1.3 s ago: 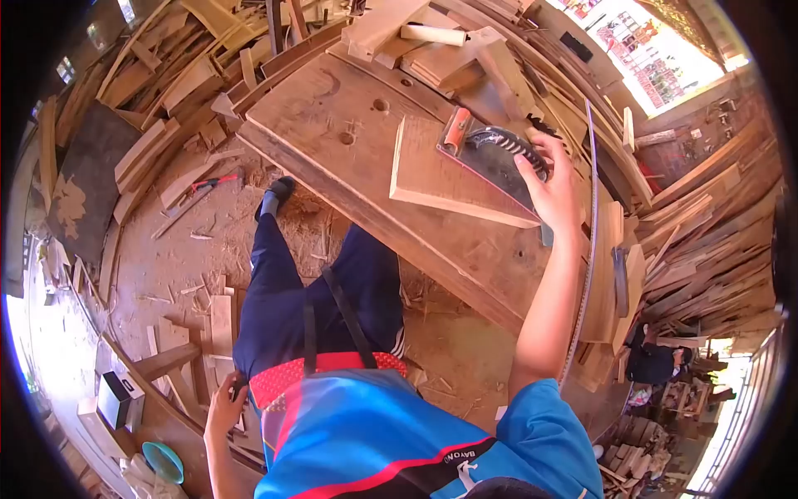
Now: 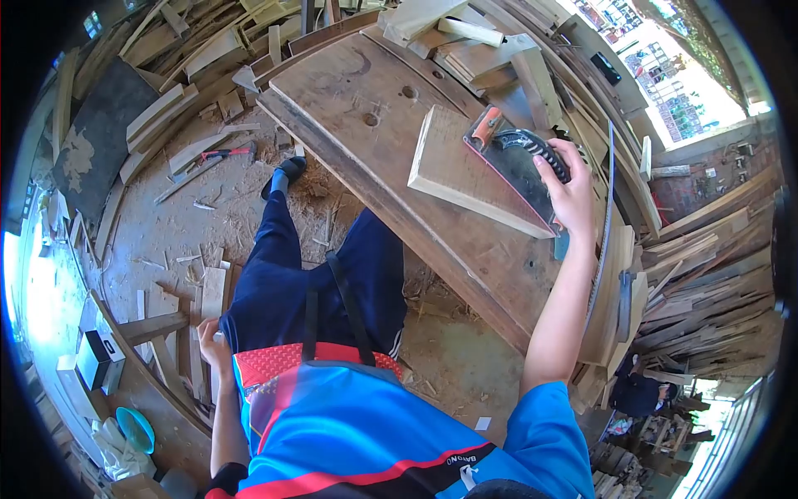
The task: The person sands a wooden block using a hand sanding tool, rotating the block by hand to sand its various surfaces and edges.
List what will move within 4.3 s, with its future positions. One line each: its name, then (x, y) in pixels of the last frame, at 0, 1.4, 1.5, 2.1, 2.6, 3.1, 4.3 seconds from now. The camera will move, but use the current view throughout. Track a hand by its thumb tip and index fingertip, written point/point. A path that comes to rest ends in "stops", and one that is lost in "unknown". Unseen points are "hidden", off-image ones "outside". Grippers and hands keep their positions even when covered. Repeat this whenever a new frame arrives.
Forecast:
hand sander with black handle and orange clamps: (519, 162) (521, 174) (484, 172) (511, 192) (501, 166) (513, 165) (493, 165)
left hand: (224, 326)/(217, 321) (201, 314)/(196, 289) (197, 285)/(194, 258) (420, 196)/(454, 103) (425, 189)/(444, 93) (426, 194)/(445, 96) (424, 189)/(432, 94)
right hand: (537, 158)/(545, 146) (524, 157)/(534, 144) (481, 159)/(499, 144) (506, 182)/(523, 180) (501, 153)/(516, 159) (512, 150)/(530, 156) (486, 153)/(507, 159)

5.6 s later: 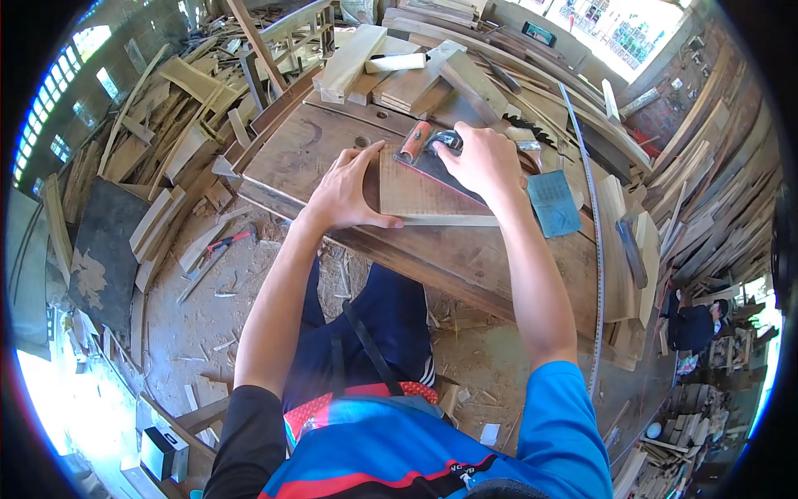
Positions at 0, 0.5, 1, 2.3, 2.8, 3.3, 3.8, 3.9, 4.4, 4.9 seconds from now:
hand sander with black handle and orange clamps: (449, 160) (438, 156) (432, 163) (439, 179) (442, 194) (444, 190) (470, 167) (469, 168) (456, 164) (452, 161)
right hand: (440, 146)/(463, 146) (426, 145)/(445, 141) (418, 153)/(440, 152) (427, 171)/(448, 162) (430, 187)/(450, 179) (432, 179)/(453, 173) (456, 156)/(479, 155) (456, 158)/(477, 157) (440, 154)/(460, 154) (438, 155)/(458, 155)

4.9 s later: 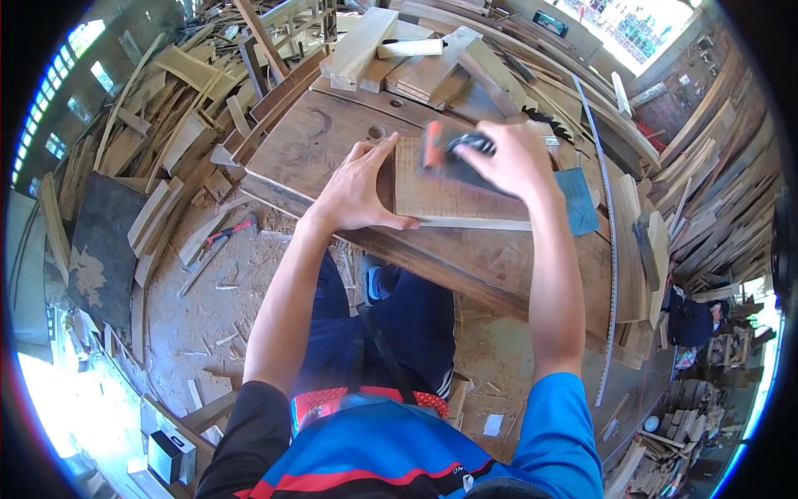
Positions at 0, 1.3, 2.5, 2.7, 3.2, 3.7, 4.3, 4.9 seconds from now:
hand sander with black handle and orange clamps: (474, 156) (511, 183) (511, 183) (511, 183) (511, 183) (511, 183) (495, 175) (470, 190)
wooden block: (461, 190) (477, 197) (477, 197) (476, 197) (473, 195) (469, 192) stops
right hand: (463, 152)/(482, 151) (574, 477)/outside (571, 475)/(511, 491) (593, 470)/(542, 487) (582, 487)/(567, 491) (490, 174)/(497, 140) (475, 158)/(499, 151) (448, 171)/(487, 185)

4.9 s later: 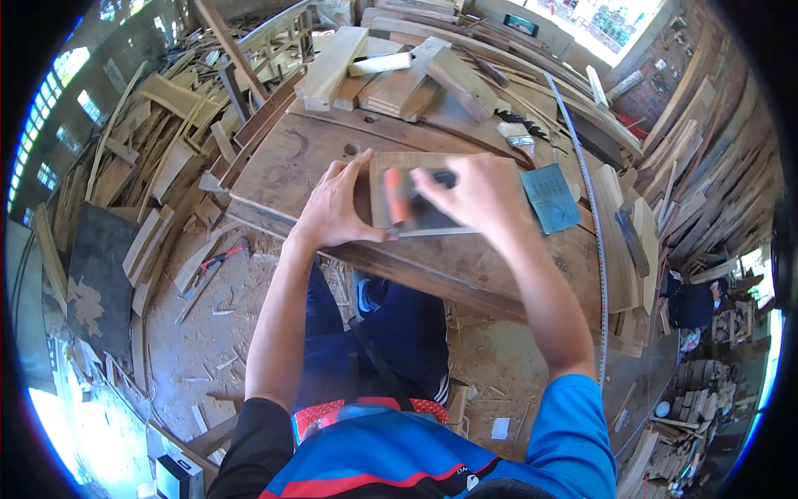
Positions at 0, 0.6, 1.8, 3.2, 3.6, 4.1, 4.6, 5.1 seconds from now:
hand sander with black handle and orange clamps: (441, 196) (472, 158) (452, 191) (451, 199) (432, 180) (433, 196) (419, 191) (423, 182)
left hand: (392, 237)/(365, 151) (392, 235)/(365, 151) (390, 236)/(364, 152) (391, 236)/(362, 147) (393, 233)/(359, 137) stops
right hand: (418, 180)/(459, 190) (447, 134)/(485, 156) (426, 170)/(463, 176) (427, 187)/(464, 188) (406, 165)/(443, 172) (409, 178)/(448, 184) (393, 175)/(430, 175) (397, 167)/(435, 172)

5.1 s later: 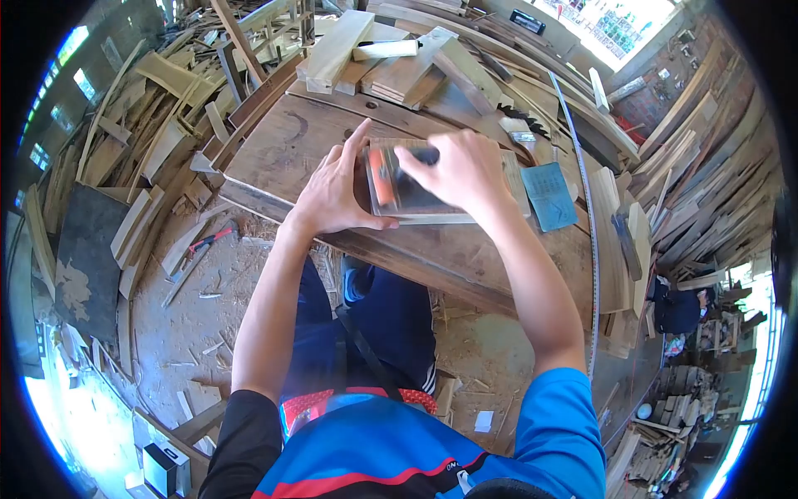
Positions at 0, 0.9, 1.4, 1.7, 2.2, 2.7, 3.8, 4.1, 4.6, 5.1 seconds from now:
hand sander with black handle and orange clamps: (426, 172) (478, 164) (444, 196) (461, 160) (461, 156) (460, 158) (513, 214) (510, 222) (512, 224) (549, 190)
wooden block: (444, 185) (438, 183) (439, 172) (432, 185) (432, 184) (434, 185) (439, 181) (437, 180) (447, 201) (430, 173)
left hand: (393, 226)/(363, 118) (392, 224)/(371, 124) (391, 222)/(373, 124) (391, 224)/(372, 126) (392, 223)/(371, 125) (394, 223)/(374, 128) (391, 213)/(357, 136) (396, 221)/(353, 141) (417, 259)/(385, 167) (380, 198)/(353, 107)
right hand: (401, 155)/(439, 163) (464, 136)/(496, 154) (424, 173)/(466, 188) (448, 126)/(480, 143) (441, 130)/(477, 149) (446, 128)/(478, 147) (500, 188)/(534, 213) (487, 220)/(526, 223) (494, 229)/(524, 226) (542, 179)/(564, 192)

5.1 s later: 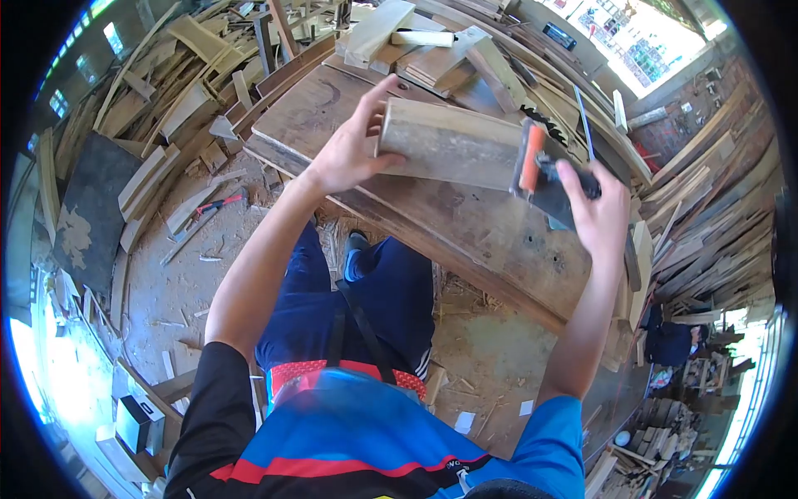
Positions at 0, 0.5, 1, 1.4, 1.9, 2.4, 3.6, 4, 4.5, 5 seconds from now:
hand sander with black handle and orange clamps: (564, 178) (495, 114) (469, 101) (438, 89) (493, 109) (527, 121) (494, 110) (500, 106) (497, 127) (494, 150)
left hand: (405, 164)/(392, 77) (413, 140)/(409, 111) (412, 144)/(408, 122) (410, 143)/(406, 122) (411, 144)/(410, 118) (410, 145)/(410, 119) (411, 137)/(401, 118) (416, 134)/(394, 118) unknown
right hand: (558, 165)/(577, 184) (476, 95)/(515, 123) (444, 83)/(489, 111) (418, 66)/(466, 91) (478, 80)/(513, 118) (505, 90)/(539, 123) (485, 80)/(519, 102) (485, 73)/(521, 109) unknown

